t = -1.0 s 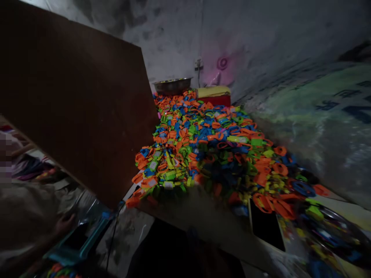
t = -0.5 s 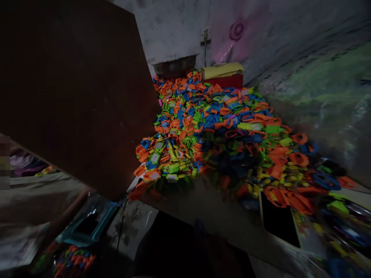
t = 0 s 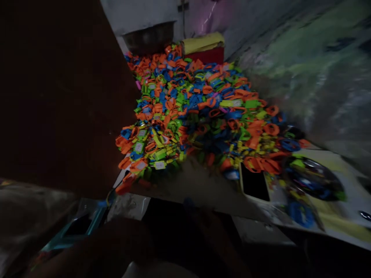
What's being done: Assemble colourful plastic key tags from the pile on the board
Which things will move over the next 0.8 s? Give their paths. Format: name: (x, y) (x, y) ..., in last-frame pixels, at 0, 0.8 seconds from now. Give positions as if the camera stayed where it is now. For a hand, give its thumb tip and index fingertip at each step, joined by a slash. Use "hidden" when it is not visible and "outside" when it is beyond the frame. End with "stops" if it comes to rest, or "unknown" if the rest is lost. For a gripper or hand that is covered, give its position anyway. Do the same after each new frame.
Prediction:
blue plastic key tag: (189, 205) (274, 178)
right hand: (195, 212)/(197, 218) (281, 196)/(279, 192)

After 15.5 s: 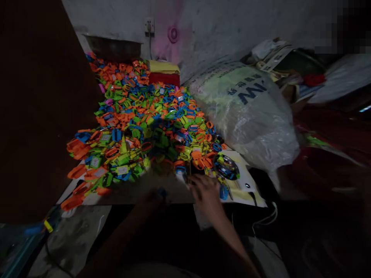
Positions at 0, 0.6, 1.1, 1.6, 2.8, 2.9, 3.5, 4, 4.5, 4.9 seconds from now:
black smartphone with pale case: (197, 171) (197, 171) (197, 171) (197, 171) (197, 171) (197, 171) (197, 171) (198, 173) (205, 166) (201, 172)
blue plastic key tag: (162, 193) (161, 195) (159, 193) (156, 186) (156, 200) (159, 203) hidden hidden hidden hidden
left hand: (163, 193)/(164, 193) (163, 196)/(161, 195) (160, 198)/(159, 193) (158, 189)/(157, 191) (163, 205)/(160, 193) (166, 208)/(164, 197) (166, 153)/(163, 143) (176, 182)/(180, 172) (189, 168)/(199, 162) (203, 161)/(207, 159)
right hand: (188, 184)/(186, 177) (181, 183)/(181, 178) (183, 182)/(181, 179) (169, 197)/(168, 192) (172, 205)/(171, 203) (174, 209)/(172, 207) (192, 184)/(201, 176) (193, 178)/(208, 168) (200, 169)/(214, 159) (195, 177)/(211, 166)

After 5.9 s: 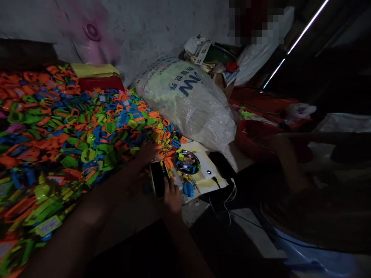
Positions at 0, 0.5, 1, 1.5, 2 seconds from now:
left hand: (156, 151)/(161, 149) (155, 161)/(158, 156) (167, 197)/(164, 182) (150, 195)/(150, 182) (133, 245)/(136, 225)
right hand: (156, 192)/(165, 177) (170, 182)/(170, 171) (172, 175)/(170, 171) (176, 180)/(176, 179) (140, 171)/(143, 161)

